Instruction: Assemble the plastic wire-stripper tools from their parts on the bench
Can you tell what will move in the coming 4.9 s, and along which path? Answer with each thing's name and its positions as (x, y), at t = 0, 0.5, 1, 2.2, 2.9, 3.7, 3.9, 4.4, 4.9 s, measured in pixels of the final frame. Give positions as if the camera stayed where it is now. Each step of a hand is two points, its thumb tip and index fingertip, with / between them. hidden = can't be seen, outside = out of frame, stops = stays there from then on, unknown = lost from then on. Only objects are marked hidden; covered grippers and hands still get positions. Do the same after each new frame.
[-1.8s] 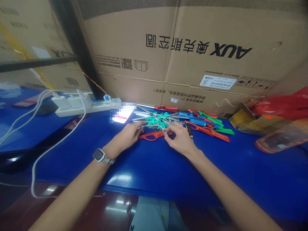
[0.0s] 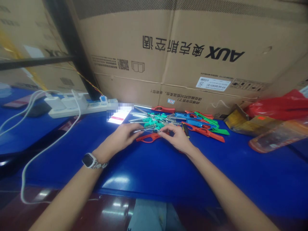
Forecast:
metal tube with wire: (135, 132) (135, 136) hidden (112, 139) (119, 132) (121, 131) (121, 131) (120, 130) (116, 129)
left hand: (143, 132)/(144, 131) (143, 136)/(144, 134) (142, 135)/(144, 132) (146, 135)/(146, 133) (154, 135)/(154, 134) (152, 136)/(156, 136) (152, 136)/(155, 136) (150, 134)/(152, 134) (140, 136)/(146, 130)
right hand: (159, 133)/(159, 133) (157, 131)/(158, 135) (156, 127)/(158, 132) (157, 121)/(162, 131) (153, 128)/(156, 136) (159, 134)/(157, 134) (159, 134)/(157, 134) (160, 135)/(157, 134) (155, 129)/(156, 135)

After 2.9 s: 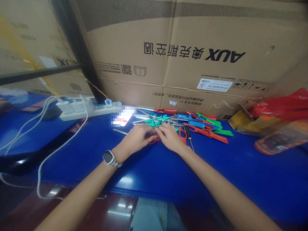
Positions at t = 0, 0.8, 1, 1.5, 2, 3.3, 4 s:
metal tube with wire: (123, 133) (125, 132) (124, 132) (124, 132) (120, 130) (106, 146) (120, 141)
left hand: (156, 136)/(156, 135) (155, 137)/(158, 137) (154, 137)/(157, 137) (152, 136)/(154, 135) (143, 137)/(148, 131) (142, 136)/(142, 133) (155, 137)/(156, 137)
right hand: (155, 129)/(158, 137) (161, 135)/(159, 135) (161, 135)/(159, 135) (162, 136)/(159, 135) (156, 131)/(158, 136) (158, 136)/(154, 136) (160, 136)/(153, 135)

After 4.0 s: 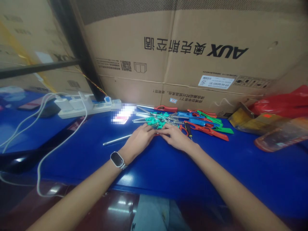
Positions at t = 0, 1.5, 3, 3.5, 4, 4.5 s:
red plastic handle shell: (156, 134) (156, 134) (148, 135) (149, 137) stops
metal tube with wire: (120, 139) (120, 140) (112, 140) (110, 141) (111, 140) (115, 137)
left hand: (156, 134)/(156, 135) (152, 137)/(153, 135) (145, 132)/(147, 134) (145, 134)/(146, 136) (145, 133)/(148, 137) (141, 136)/(150, 135)
right hand: (161, 134)/(153, 133) (162, 138)/(156, 130) (153, 132)/(151, 134) (155, 134)/(153, 135) stops

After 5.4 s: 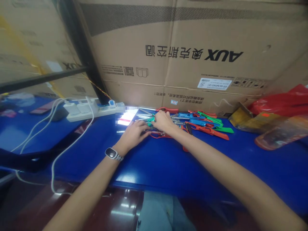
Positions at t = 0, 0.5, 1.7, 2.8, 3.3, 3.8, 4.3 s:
small green plastic trigger: (153, 120) (154, 121) (161, 131) (158, 130) (157, 133) stops
left hand: (151, 132)/(151, 130) (152, 124)/(159, 118) (160, 132)/(165, 125) (155, 130)/(159, 129) (153, 131)/(156, 132) stops
right hand: (153, 121)/(155, 121) (156, 126)/(156, 126) (160, 129)/(162, 133) (159, 134)/(158, 131) (163, 133)/(162, 135) stops

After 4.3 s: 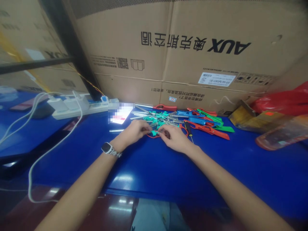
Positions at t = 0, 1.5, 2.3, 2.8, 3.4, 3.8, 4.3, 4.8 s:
left hand: (150, 131)/(152, 133) (150, 136)/(150, 138) (152, 137)/(150, 137) (151, 136)/(148, 137) (151, 136)/(149, 138) (152, 137)/(148, 139) (151, 136)/(148, 137) (152, 135)/(154, 134)
right hand: (161, 134)/(159, 134) (155, 132)/(155, 132) (157, 133)/(156, 133) (156, 134)/(154, 134) (155, 133)/(153, 131) (157, 132)/(153, 133) (155, 136)/(152, 136) (167, 129)/(161, 125)

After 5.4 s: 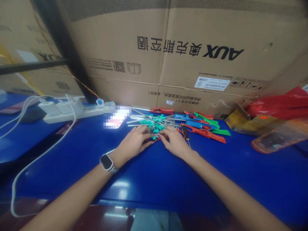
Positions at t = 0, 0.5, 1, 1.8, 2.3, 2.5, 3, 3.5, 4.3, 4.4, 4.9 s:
red plastic handle shell: (156, 139) (157, 140) (157, 140) (159, 138) (161, 138) (161, 138) (154, 138) (144, 138) stops
metal tube with wire: hidden hidden hidden (120, 145) (119, 146) (118, 146) (139, 136) (135, 138) (137, 136) (137, 135) (135, 137)
left hand: (154, 142)/(155, 138) (151, 141)/(154, 139) (151, 141)/(154, 137) (158, 140)/(159, 140) (156, 141)/(159, 139) (156, 140)/(158, 139) (149, 138)/(150, 130) (133, 139)/(135, 138) (139, 135)/(140, 135) (139, 135)/(140, 136) (137, 138)/(138, 137)
right hand: (160, 135)/(159, 135) (163, 137)/(158, 139) (163, 139)/(158, 134) (162, 139)/(157, 134) (163, 141)/(159, 128) (165, 141)/(164, 134) (166, 143)/(164, 133) (145, 140)/(143, 134) (143, 137)/(140, 136) (143, 136)/(139, 136) (141, 138)/(141, 138)

